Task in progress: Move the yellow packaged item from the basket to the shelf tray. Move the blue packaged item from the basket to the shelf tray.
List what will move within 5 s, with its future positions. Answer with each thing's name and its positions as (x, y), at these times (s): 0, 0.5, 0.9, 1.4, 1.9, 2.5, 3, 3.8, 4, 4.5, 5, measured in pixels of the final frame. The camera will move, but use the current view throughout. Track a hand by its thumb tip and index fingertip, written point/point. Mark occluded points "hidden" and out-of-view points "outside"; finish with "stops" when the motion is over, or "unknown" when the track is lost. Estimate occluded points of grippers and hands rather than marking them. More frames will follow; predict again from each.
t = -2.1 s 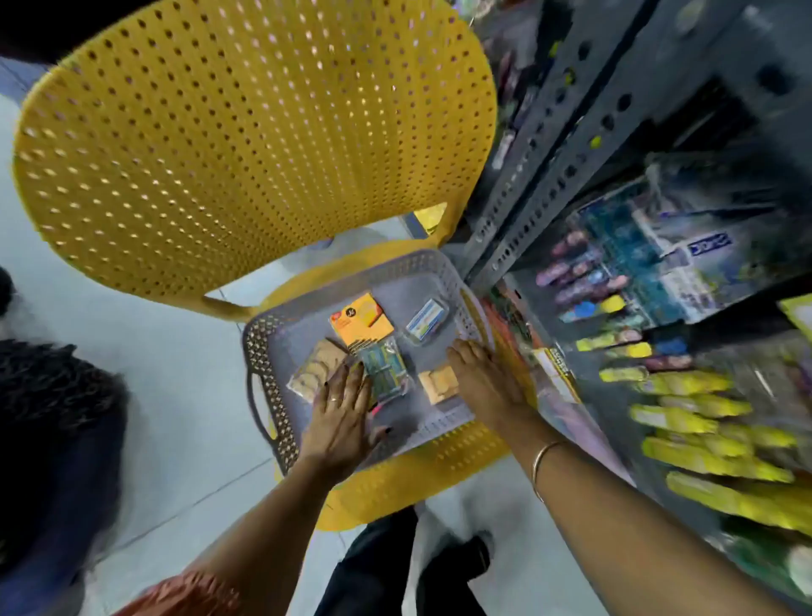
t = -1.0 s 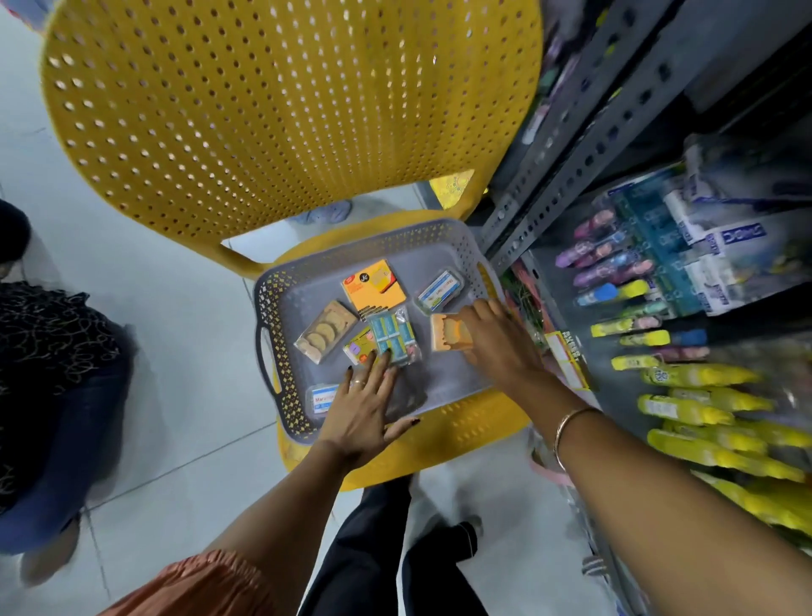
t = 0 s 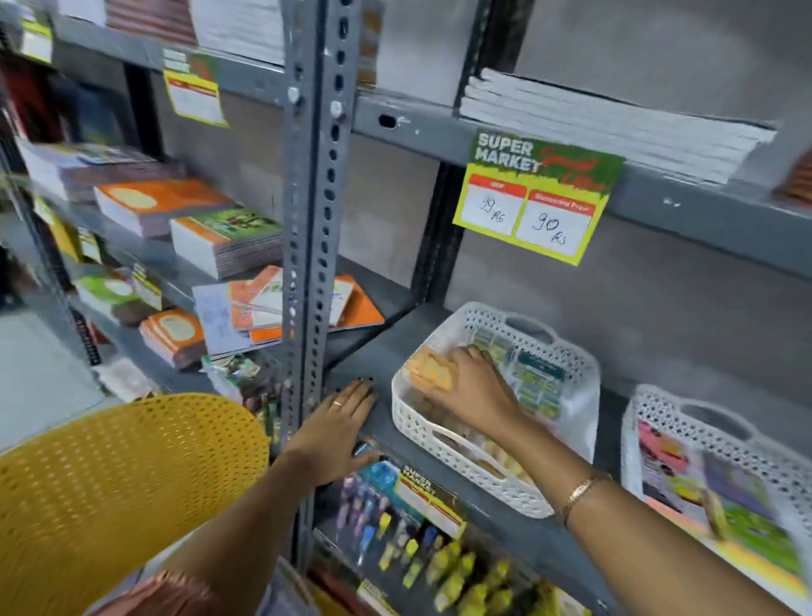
yellow-orange eraser pack: (431, 370) (435, 400) (434, 402) (448, 411) stops
small clear box with blue label: (250, 609) (250, 609) (250, 609) (250, 609) (250, 609) outside (248, 601) (547, 441) (780, 469) outside outside
left hand: (385, 451)/(370, 391) (391, 447)/(379, 391) (391, 447)/(382, 388) (327, 503)/(310, 455) outside outside outside (510, 600)/(450, 511) outside/(638, 513) outside outside
right hand: (419, 387)/(442, 363) (427, 424)/(437, 377) (444, 417)/(434, 379) (350, 392)/(355, 357) (284, 610)/(263, 580) (267, 606)/(243, 589) (267, 604)/(263, 576) (554, 466)/(562, 421) (775, 500)/(786, 463) outside outside

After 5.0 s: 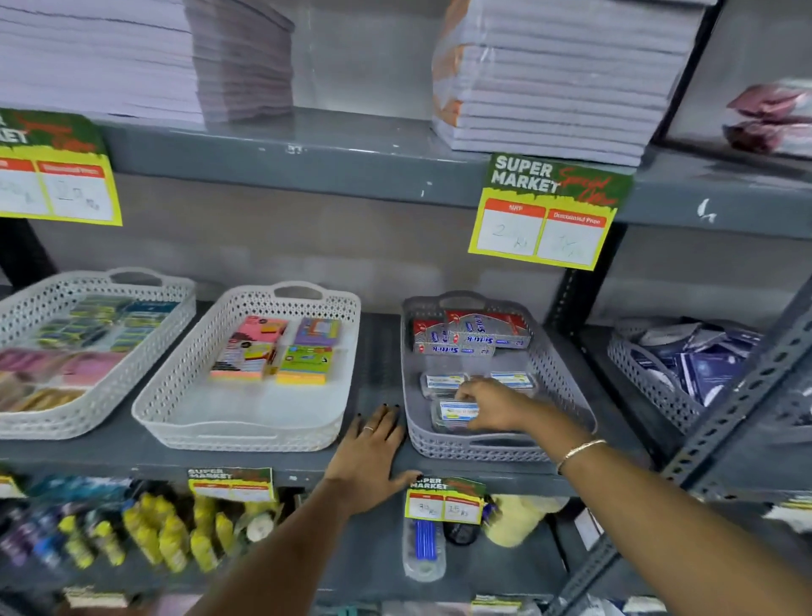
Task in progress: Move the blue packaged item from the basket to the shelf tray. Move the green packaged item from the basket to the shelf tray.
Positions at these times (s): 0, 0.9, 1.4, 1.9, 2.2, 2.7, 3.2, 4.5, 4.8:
green and blue eraser pack: outside outside outside outside outside outside outside (115, 327) (116, 336)
left hand: (426, 470)/(407, 411) (416, 470)/(398, 417) (175, 579)/(172, 524) outside outside outside outside outside outside
right hand: (467, 425)/(459, 400) (439, 405)/(439, 382) (30, 381)/(46, 348) outside outside outside outside (115, 349)/(136, 332) (114, 354)/(126, 327)

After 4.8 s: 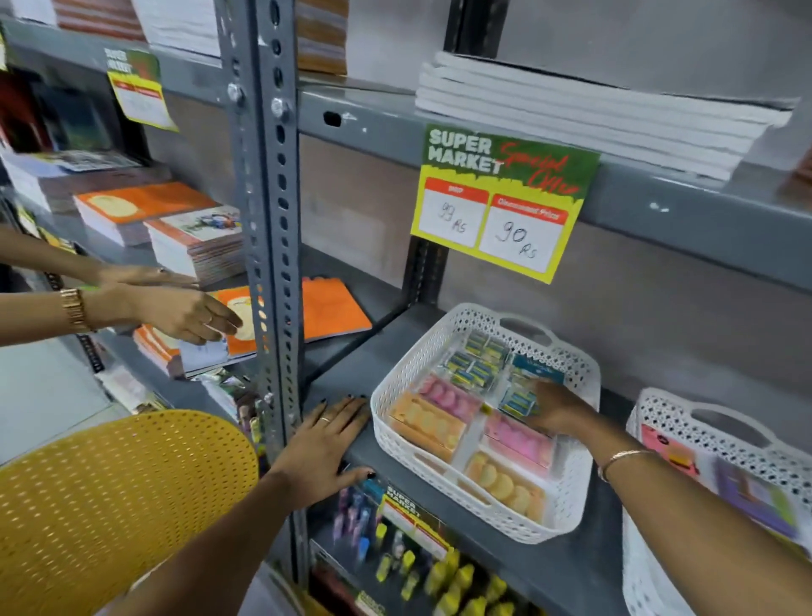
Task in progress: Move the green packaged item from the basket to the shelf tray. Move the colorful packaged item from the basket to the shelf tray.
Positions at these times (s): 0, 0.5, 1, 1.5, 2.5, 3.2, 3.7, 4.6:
colorful yellow and pink sticky note pack: outside outside outside outside outside (272, 451) (676, 418) (683, 584)
left hand: (374, 463)/(361, 413) (375, 464)/(363, 415) (312, 493)/(301, 446) outside outside (292, 615)/(277, 538) outside/(628, 542) outside/(593, 560)
right hand: (518, 423)/(520, 388) (531, 425)/(531, 394) (345, 395)/(358, 399) outside outside (291, 481)/(308, 420) (658, 458)/(691, 403) outside/(689, 566)

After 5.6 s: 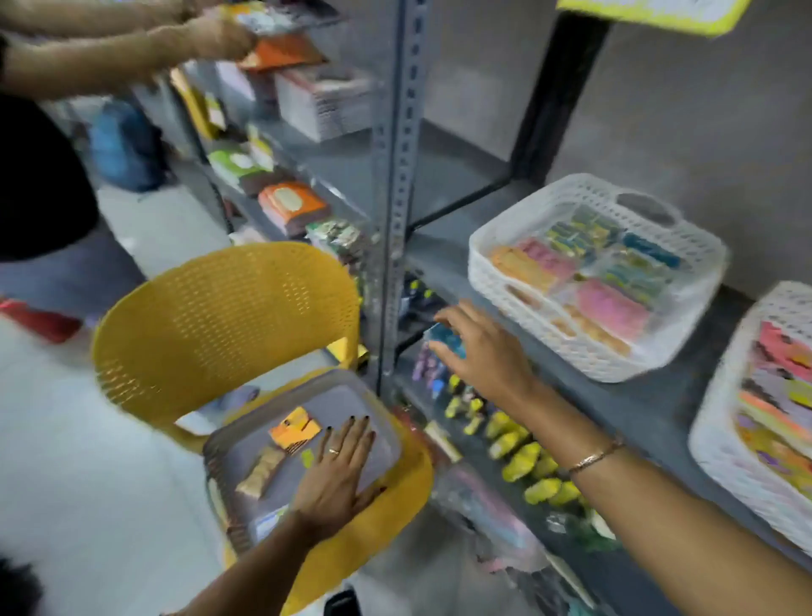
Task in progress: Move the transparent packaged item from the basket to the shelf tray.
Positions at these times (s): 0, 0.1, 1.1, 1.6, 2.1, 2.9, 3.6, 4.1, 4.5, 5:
transparent box with blue and white label: hidden hidden (284, 514) (353, 445) (530, 418) outside outside outside outside outside
left hand: (384, 475)/(366, 442) (340, 487)/(320, 467) (279, 548)/(260, 527) (316, 505)/(291, 478) (461, 457)/(438, 390) outside outside outside outside outside
right hand: (427, 348)/(434, 329) (383, 385)/(387, 363) (298, 519)/(286, 495) (370, 456)/(364, 429) (527, 438)/(533, 406) outside outside outside outside outside

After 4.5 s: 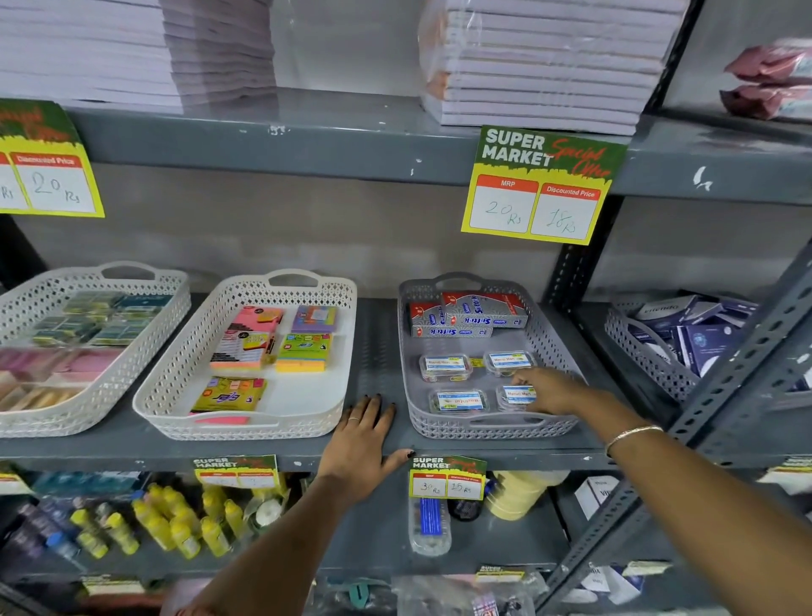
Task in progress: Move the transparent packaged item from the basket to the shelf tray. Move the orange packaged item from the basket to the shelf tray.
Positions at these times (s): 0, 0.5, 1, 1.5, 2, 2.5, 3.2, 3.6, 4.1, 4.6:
orange sticky note pack: outside outside outside outside outside outside outside outside outside (190, 331)
left hand: (413, 437)/(386, 416) (409, 445)/(391, 397) (394, 463)/(384, 426) (36, 610)/(19, 591) outside outside outside outside outside (132, 434)/(132, 398)
right hand: (523, 407)/(513, 386) (521, 408)/(512, 376) (399, 333)/(392, 306) outside outside outside outside outside outside (212, 360)/(231, 311)

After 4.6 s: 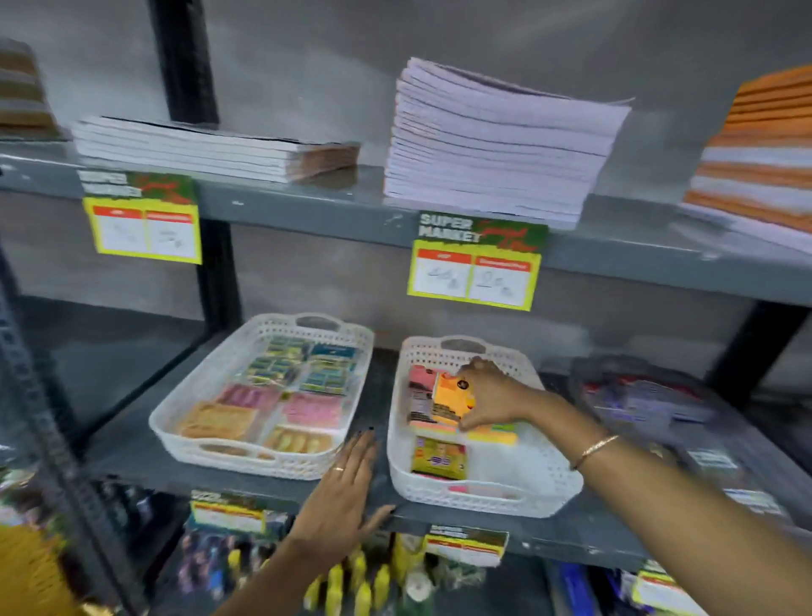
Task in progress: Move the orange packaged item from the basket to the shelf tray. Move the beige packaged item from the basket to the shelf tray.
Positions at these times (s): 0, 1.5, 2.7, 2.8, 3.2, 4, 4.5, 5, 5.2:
orange sticky note pack: (453, 398) (515, 466) stops
beige pack of round erasers: outside outside outside outside outside outside (209, 358) (288, 426) (287, 429)
left hand: (393, 491)/(370, 451) (384, 516)/(372, 478) outside outside outside outside (169, 493)/(129, 458) (183, 490)/(171, 435) (183, 491)/(170, 434)
right hand: (455, 425)/(457, 377) (421, 403)/(414, 373) outside outside outside outside (197, 389)/(241, 379) (274, 445)/(299, 410) (276, 449)/(284, 409)

